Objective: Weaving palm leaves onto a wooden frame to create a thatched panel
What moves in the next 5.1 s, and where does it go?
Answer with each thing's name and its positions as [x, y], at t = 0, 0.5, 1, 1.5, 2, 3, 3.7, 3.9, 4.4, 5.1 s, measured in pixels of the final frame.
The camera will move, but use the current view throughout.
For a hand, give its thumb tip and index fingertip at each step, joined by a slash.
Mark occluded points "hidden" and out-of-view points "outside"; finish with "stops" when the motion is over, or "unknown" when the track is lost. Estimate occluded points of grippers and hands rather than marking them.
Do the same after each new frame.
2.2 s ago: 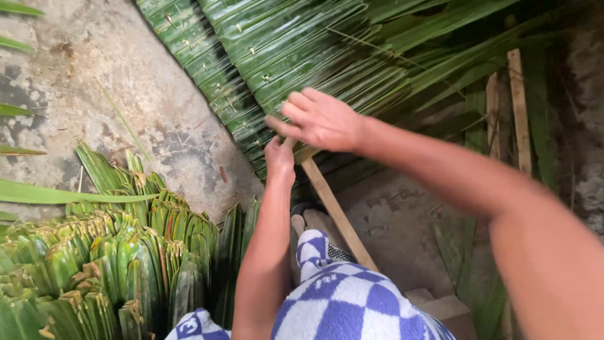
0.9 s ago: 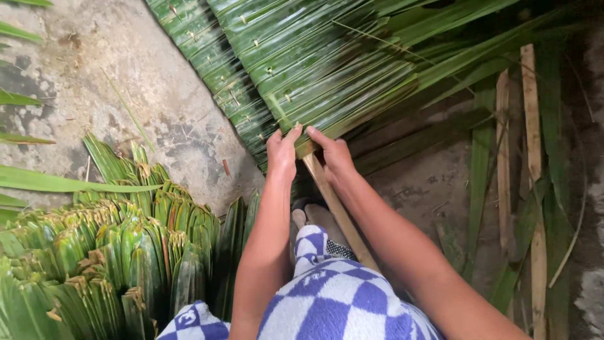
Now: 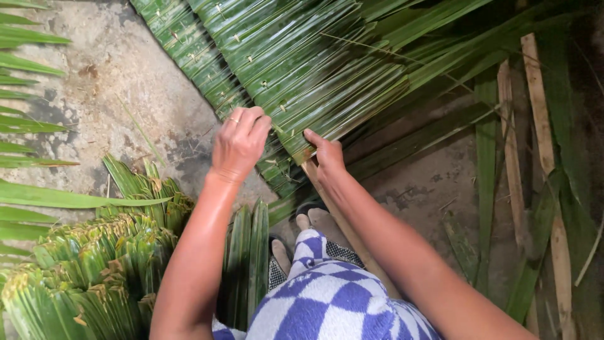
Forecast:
woven palm-leaf panel on a wooden slat: [302, 68] [303, 67] [304, 68] [303, 66] [300, 64] [293, 59] [296, 61] stops
short thin binding strip: [278, 129] [294, 131] [295, 131] [296, 133] stops
left hand: [268, 117]/[268, 118] [290, 135]/[291, 134] [296, 133]/[297, 132] [300, 129]/[300, 131] [294, 139]/[294, 136] [291, 139]/[295, 138] [294, 159]/[304, 154] [300, 151]/[308, 148] stops

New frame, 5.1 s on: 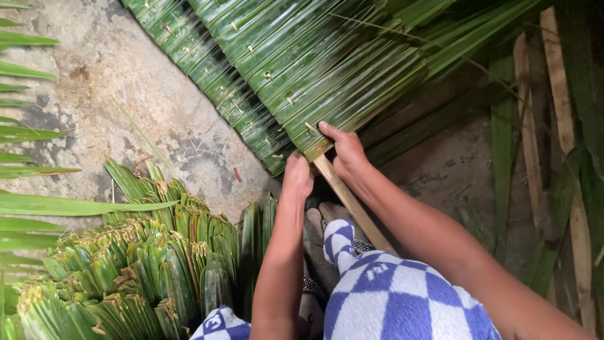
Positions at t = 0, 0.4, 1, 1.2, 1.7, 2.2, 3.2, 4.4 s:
short thin binding strip: [311, 128] [312, 128] [311, 127] [310, 127] [309, 129] [311, 147] [321, 145] [308, 140]
left hand: [314, 148]/[316, 145] [315, 153]/[317, 144] [312, 151]/[312, 149] [313, 150]/[312, 151] [305, 145]/[305, 144] [328, 156]/[322, 152] [323, 146]/[331, 160] [311, 142]/[325, 162]
right hand: [316, 122]/[323, 128] [319, 122]/[325, 126] [317, 123]/[322, 128] [316, 124]/[323, 128] [315, 126]/[323, 132] [314, 128]/[320, 131] [319, 132]/[323, 145] [321, 135]/[319, 150]

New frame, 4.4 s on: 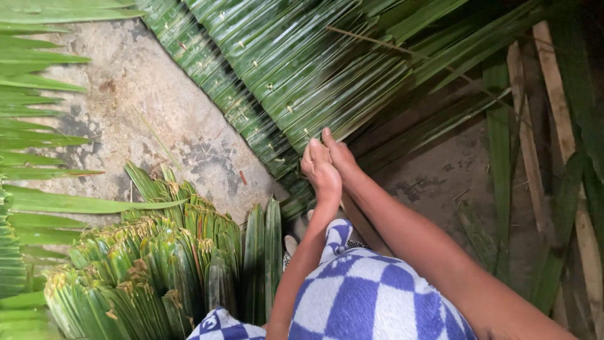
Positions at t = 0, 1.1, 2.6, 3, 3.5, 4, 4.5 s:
woven palm-leaf panel on a wooden slat: [306, 69] [308, 71] [309, 54] [298, 57] [293, 53] stops
long thin binding strip: [412, 53] [412, 53] hidden [257, 111] [324, 90] [400, 65] [322, 82]
left hand: [313, 141]/[326, 160] [322, 152]/[337, 163] [304, 159]/[298, 150] [307, 147]/[294, 150] [265, 140]/[234, 133] [244, 105]/[221, 95] [306, 96]/[307, 117]
right hand: [325, 136]/[323, 151] [320, 139]/[320, 162] outside/[597, 72] [337, 135]/[345, 117] [413, 99]/[408, 95] [491, 46]/[490, 47] [363, 85]/[342, 46]

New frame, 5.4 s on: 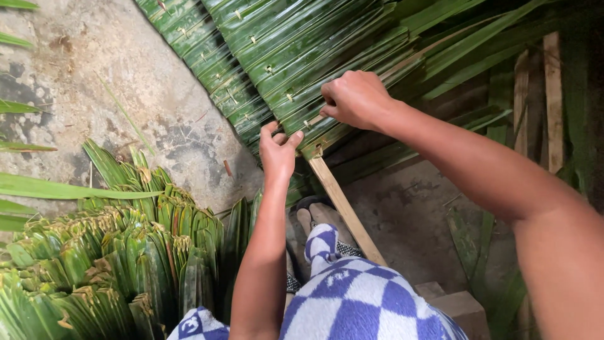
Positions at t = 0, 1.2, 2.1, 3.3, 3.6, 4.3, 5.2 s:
long thin binding strip: [392, 72] [328, 119] [318, 114] [309, 126] [309, 126] [302, 127] [325, 117]
left hand: [300, 134]/[279, 125] [286, 143]/[277, 137] [316, 123]/[309, 128] [315, 135]/[303, 132] [316, 137]/[303, 133] [312, 141]/[292, 121] [292, 118]/[293, 115]
right hand: [325, 108]/[339, 108] [344, 110]/[348, 102] [306, 110]/[310, 101] [317, 121]/[324, 121] [313, 121]/[318, 121] [312, 127]/[309, 104] [342, 111]/[350, 104]

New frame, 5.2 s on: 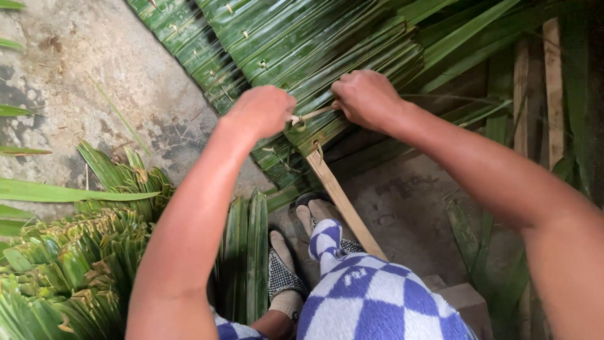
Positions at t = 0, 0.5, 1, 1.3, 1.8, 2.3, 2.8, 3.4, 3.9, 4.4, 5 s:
woven palm-leaf panel on a wooden slat: [304, 52] [304, 52] [304, 52] [304, 52] [304, 57] [307, 50] [306, 54] [303, 55] [373, 119] stops
long thin binding strip: [319, 112] [339, 126] [337, 128] [336, 127] [336, 144] [366, 131] [366, 131] [366, 131] outside [567, 90] outside
left hand: [285, 115]/[286, 111] [284, 112]/[275, 120] [290, 117]/[277, 118] [291, 119]/[262, 122] [307, 120]/[282, 119] [310, 148]/[300, 146] [305, 145]/[293, 138] [302, 137]/[296, 136] outside outside [462, 93]/[492, 59]
right hand: [336, 106]/[344, 99] [373, 128]/[375, 128] [370, 130]/[371, 133] [370, 136]/[371, 136] [369, 158]/[370, 168] [341, 175]/[341, 170] [311, 139]/[316, 136] [410, 160]/[441, 123] unknown

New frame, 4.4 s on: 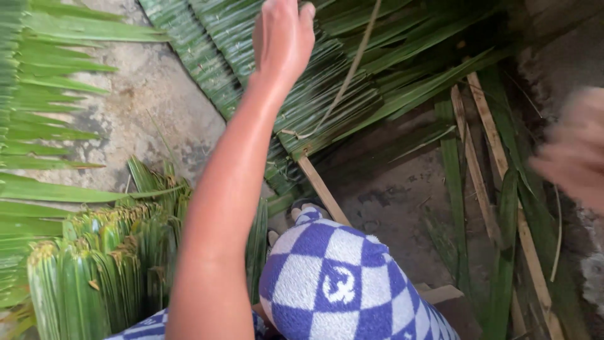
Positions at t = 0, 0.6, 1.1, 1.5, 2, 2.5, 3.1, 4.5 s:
woven palm-leaf panel on a wooden slat: [316, 80] [316, 80] [298, 70] [299, 80] [294, 73] stops
long thin binding strip: [359, 57] [512, 113] [454, 69] [469, 76] [448, 80] [431, 66] [435, 88] [430, 84]
left hand: [306, 9]/[300, 3] [276, 43]/[274, 27] [287, 90]/[286, 93] [285, 104]/[284, 105] [289, 109]/[288, 109] [293, 109]/[290, 110] [291, 111]/[287, 113] [293, 107]/[291, 109]
right hand: [583, 130]/[591, 135] [306, 58]/[301, 31] [314, 141]/[320, 147] [308, 133]/[315, 138] [302, 118]/[305, 121] [302, 116]/[303, 121] [303, 116]/[305, 117] [306, 122]/[306, 127]

